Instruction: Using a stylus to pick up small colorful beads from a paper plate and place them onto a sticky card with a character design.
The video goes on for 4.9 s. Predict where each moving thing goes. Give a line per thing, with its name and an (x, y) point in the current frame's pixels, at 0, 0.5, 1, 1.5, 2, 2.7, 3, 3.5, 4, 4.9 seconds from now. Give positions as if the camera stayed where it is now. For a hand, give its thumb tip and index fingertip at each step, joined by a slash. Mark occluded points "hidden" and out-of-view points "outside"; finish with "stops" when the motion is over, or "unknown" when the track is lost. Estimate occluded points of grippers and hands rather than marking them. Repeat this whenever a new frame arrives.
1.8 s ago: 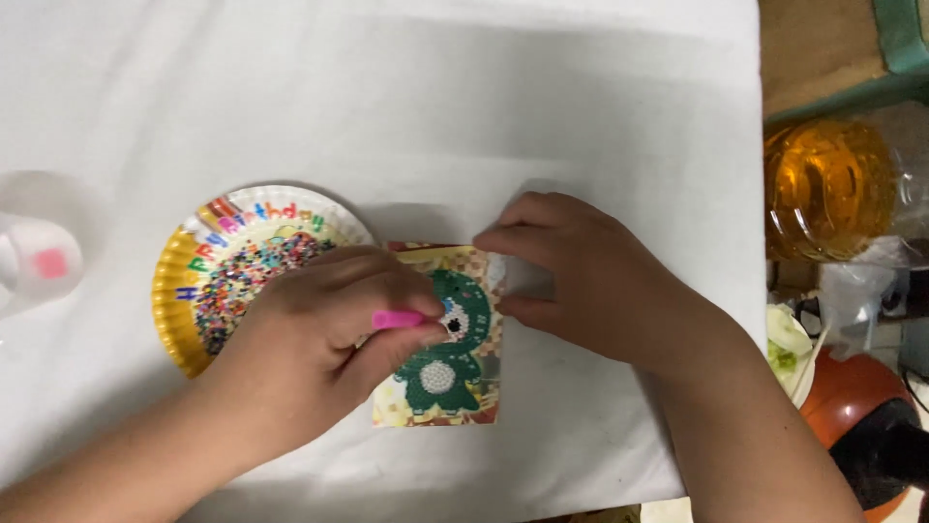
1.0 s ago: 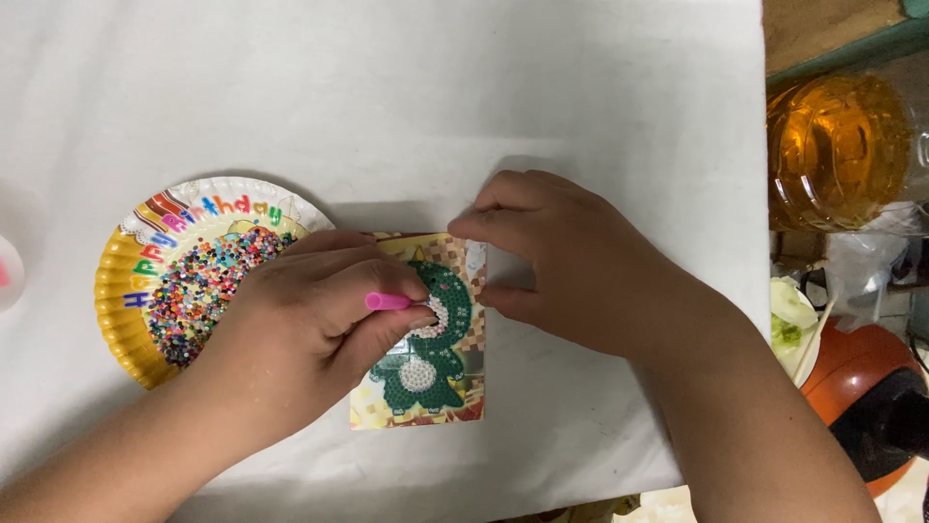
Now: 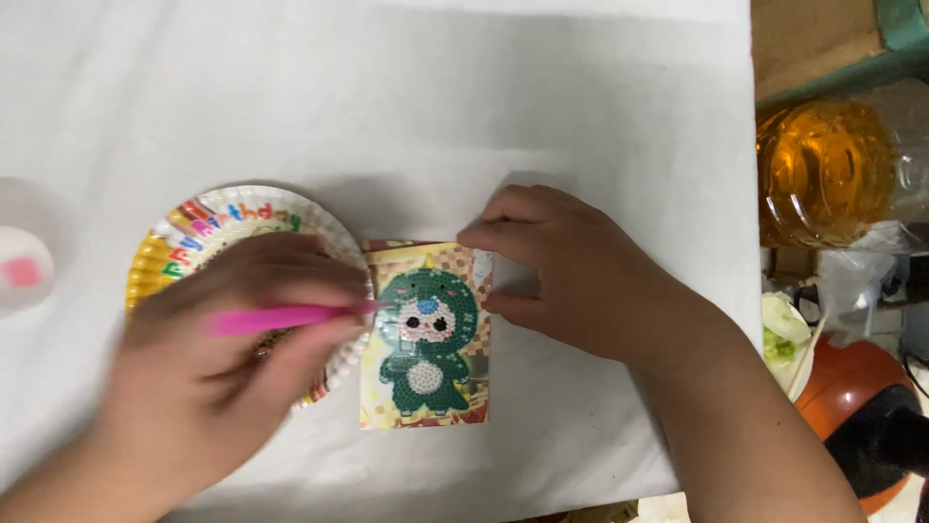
pink stylus pen: (290, 315) (131, 392) (161, 388) (156, 387) (151, 397) (133, 391) (253, 374) (400, 305) (403, 302) (400, 297)
left hand: (347, 329)/(356, 313) (181, 385)/(196, 378) (201, 379)/(211, 375) (199, 376)/(210, 370) (201, 390)/(193, 390) (191, 385)/(192, 386) (309, 382)/(310, 368) (425, 313)/(414, 300) (431, 310)/(417, 301) (425, 300)/(413, 298)

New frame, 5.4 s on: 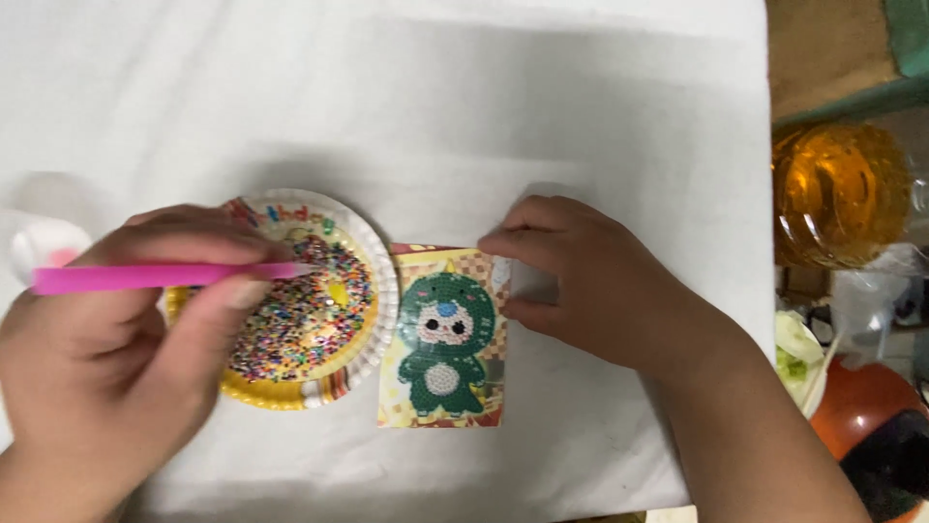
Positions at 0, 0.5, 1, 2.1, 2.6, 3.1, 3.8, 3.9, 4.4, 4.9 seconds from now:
pink stylus pen: (171, 275) (156, 248) (173, 232) (205, 273) (265, 314) (219, 311) (289, 330) (295, 329) (297, 318) (214, 328)
left hand: (250, 278)/(260, 260) (202, 242)/(220, 236) (218, 238)/(213, 234) (242, 294)/(226, 277) (298, 313)/(295, 314) (269, 320)/(249, 325) (324, 332)/(312, 339) (328, 332)/(315, 337) (332, 331)/(326, 331) (240, 343)/(246, 376)

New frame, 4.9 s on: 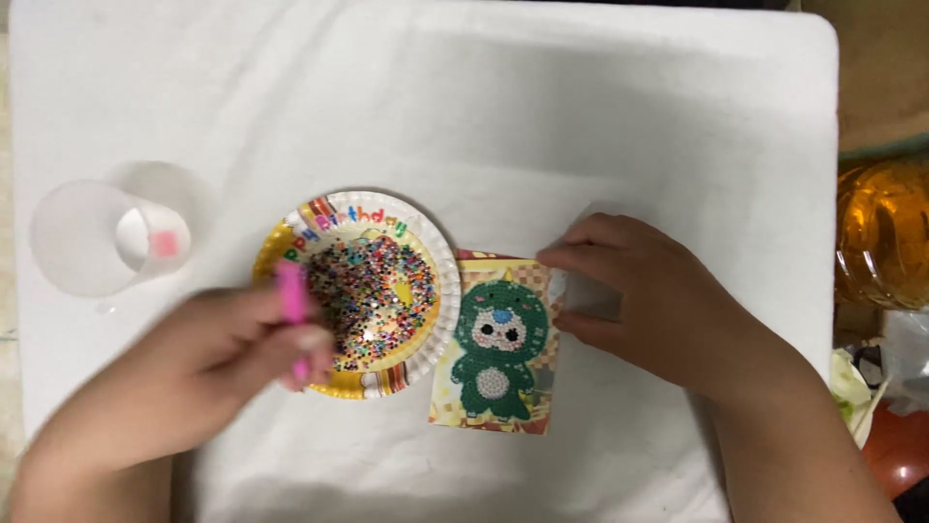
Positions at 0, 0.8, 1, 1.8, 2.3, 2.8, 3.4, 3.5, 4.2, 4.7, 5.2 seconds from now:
pink stylus pen: (295, 314) (282, 313) (268, 342) (269, 330) (276, 334) (286, 346) (296, 350) (282, 348) (488, 307) (494, 306) (448, 300)
left hand: (318, 330)/(318, 362) (312, 326)/(319, 320) (298, 350)/(305, 341) (296, 331)/(310, 328) (305, 335)/(315, 329) (314, 346)/(317, 341) (323, 349)/(322, 343) (315, 353)/(329, 343) (511, 317)/(508, 310) (515, 316)/(509, 307) (477, 308)/(488, 303)

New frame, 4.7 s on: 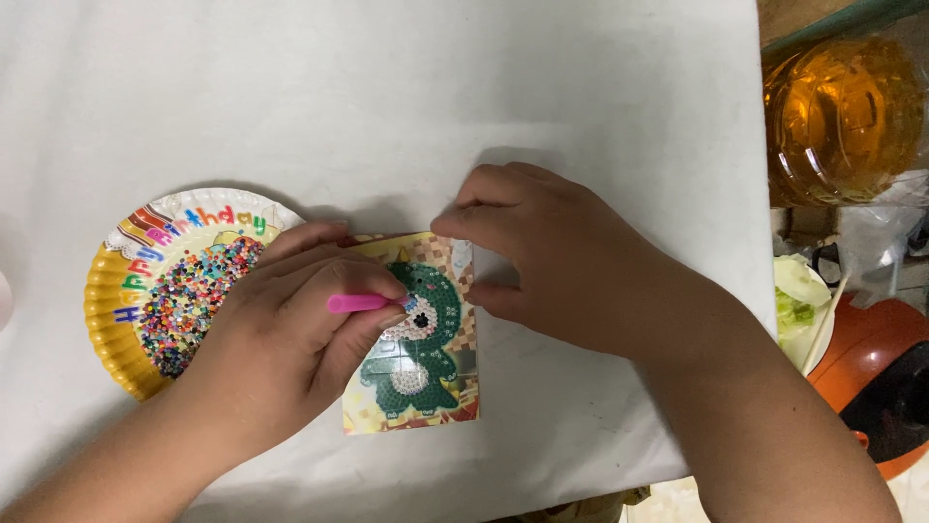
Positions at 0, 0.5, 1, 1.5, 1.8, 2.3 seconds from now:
pink stylus pen: (364, 302) (291, 310) (171, 348) (172, 344) (178, 341) (176, 337)
card with green dinosaur character: (411, 333) (411, 333) (407, 326) (412, 260) (419, 251) (439, 282)
left hand: (393, 308)/(386, 298) (332, 313)/(353, 301) (181, 345)/(195, 326) (171, 351)/(192, 318) (175, 354)/(199, 318) (170, 353)/(199, 328)
right hand: (481, 286)/(442, 242) (479, 288)/(440, 238) (475, 308)/(466, 247) (519, 196)/(503, 149) (529, 189)/(515, 137) (503, 208)/(476, 178)

